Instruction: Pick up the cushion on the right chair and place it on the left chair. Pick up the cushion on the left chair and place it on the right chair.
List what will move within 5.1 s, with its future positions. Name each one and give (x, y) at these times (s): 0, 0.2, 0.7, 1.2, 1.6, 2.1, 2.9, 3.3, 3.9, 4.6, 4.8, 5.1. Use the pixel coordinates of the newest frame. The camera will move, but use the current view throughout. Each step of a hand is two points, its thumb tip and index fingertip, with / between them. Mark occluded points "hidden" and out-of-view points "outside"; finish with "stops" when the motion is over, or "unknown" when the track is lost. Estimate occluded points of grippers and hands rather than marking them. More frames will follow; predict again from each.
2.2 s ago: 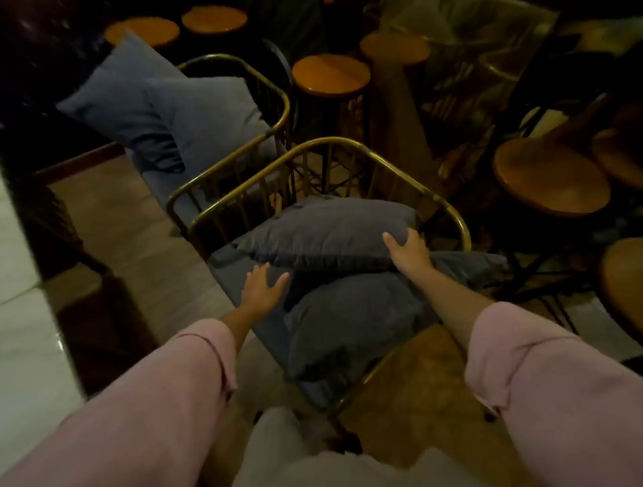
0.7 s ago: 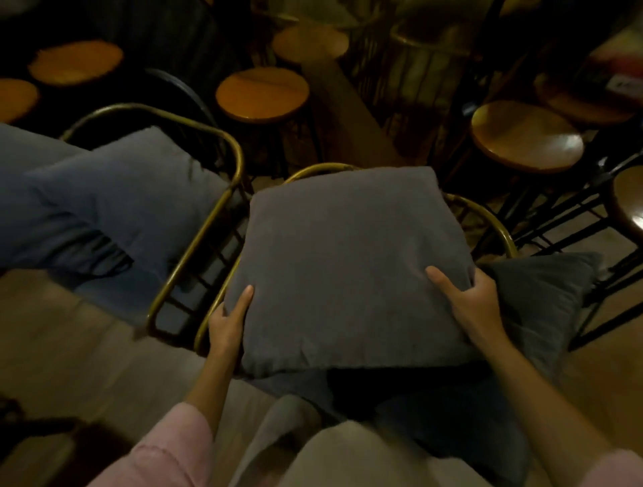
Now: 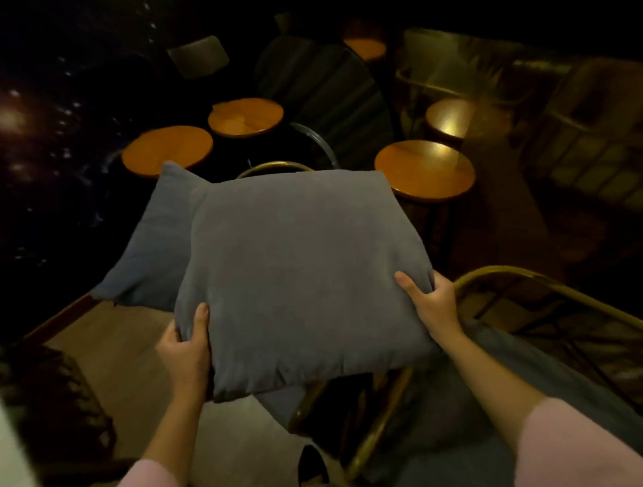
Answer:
gray square cushion: (306, 279) (275, 241) (269, 242) (309, 259) (309, 259) (309, 259) (309, 259) (309, 259) (309, 259) (270, 250) (269, 254) (284, 239)
gray square cushion: outside outside outside outside outside outside outside outside (514, 464) stops
left hand: (204, 305)/(208, 318) (183, 238)/(181, 250) (244, 263)/(215, 248) (477, 378)/(462, 343) outside/(552, 463) (615, 479)/outside (494, 429)/(456, 425) (500, 460)/(452, 424) (362, 325)/(343, 311) (234, 219)/(185, 220) (213, 213)/(175, 223) (214, 184)/(211, 205)
right hand: (392, 273)/(404, 269) (337, 240)/(366, 229) (321, 292)/(345, 275) outside outside outside outside outside (463, 369)/(475, 343) (321, 230)/(345, 239) (313, 222)/(332, 236) (333, 214)/(348, 225)

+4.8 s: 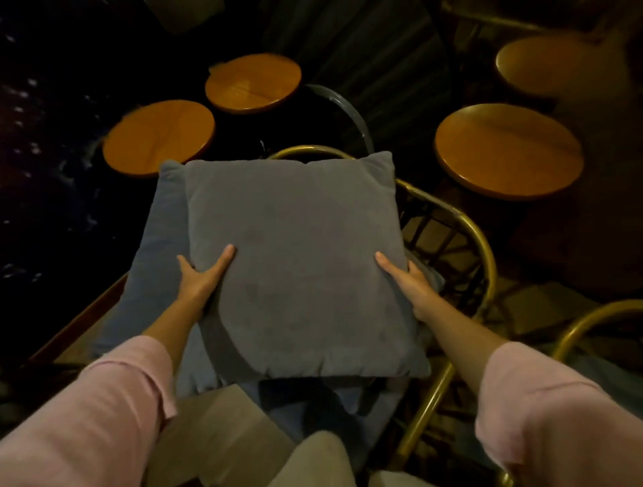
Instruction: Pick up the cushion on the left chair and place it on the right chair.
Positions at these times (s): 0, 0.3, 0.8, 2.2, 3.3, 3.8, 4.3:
gray square cushion: (299, 269) (320, 254) (548, 283) outside outside stops
gray square cushion: (441, 308) (441, 308) (441, 308) (441, 308) (441, 308) (334, 282) (326, 281)
left hand: (230, 246)/(179, 256) (229, 214)/(226, 232) (520, 205)/(493, 218) outside (300, 274)/(278, 265) (308, 244)/(278, 224) (272, 214)/(241, 224)
right hand: (373, 252)/(391, 259) (414, 252)/(420, 251) outside outside (406, 327)/(413, 329) (367, 319)/(377, 341) (410, 295)/(427, 309)

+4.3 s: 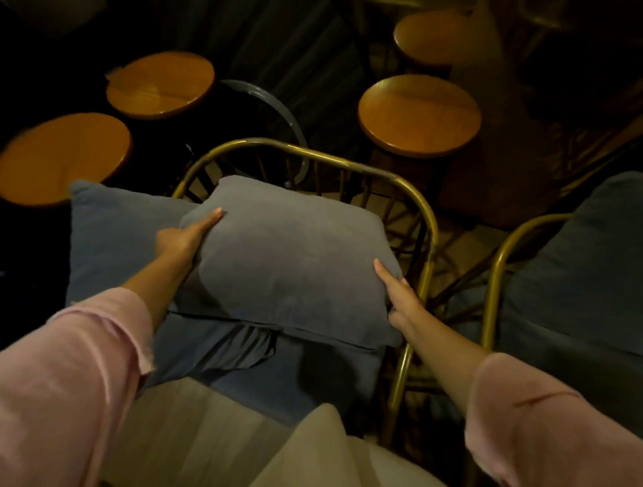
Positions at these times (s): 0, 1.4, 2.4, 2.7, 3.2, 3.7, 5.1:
gray square cushion: (291, 263) outside outside stops
blue-gray square cushion: (131, 256) (131, 256) (131, 256) (131, 256) (170, 280) (214, 282) (266, 279)
left hand: (222, 207)/(190, 227) outside/(565, 421) (319, 341)/(292, 308) (164, 306)/(132, 280) (144, 266)/(94, 242) (161, 261)/(119, 231) (410, 336)/(397, 301)
right hand: (371, 254)/(387, 266) outside (439, 345)/(445, 326) (294, 308)/(306, 299) (238, 270)/(259, 287) (285, 275)/(295, 301) (542, 393)/(566, 378)

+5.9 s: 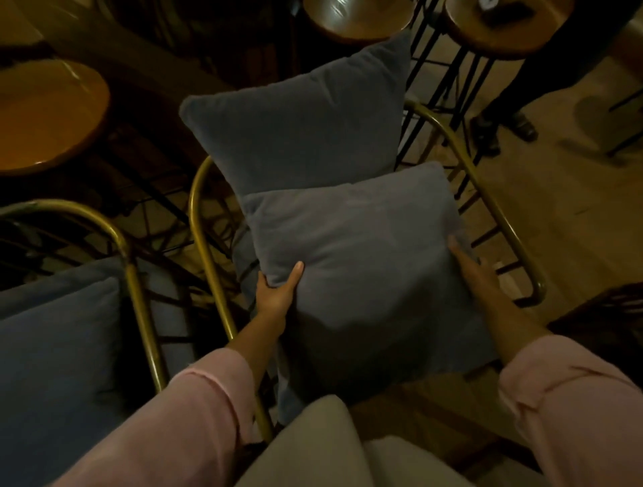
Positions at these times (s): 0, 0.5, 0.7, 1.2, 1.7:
gray square cushion: (372, 281) (288, 288) (99, 301) outside outside
left hand: (301, 261)/(271, 264) (161, 246)/(184, 258) outside/(28, 269) outside outside
right hand: (450, 235)/(471, 250) (437, 213)/(429, 221) (287, 192)/(299, 204) outside outside/(1, 206)

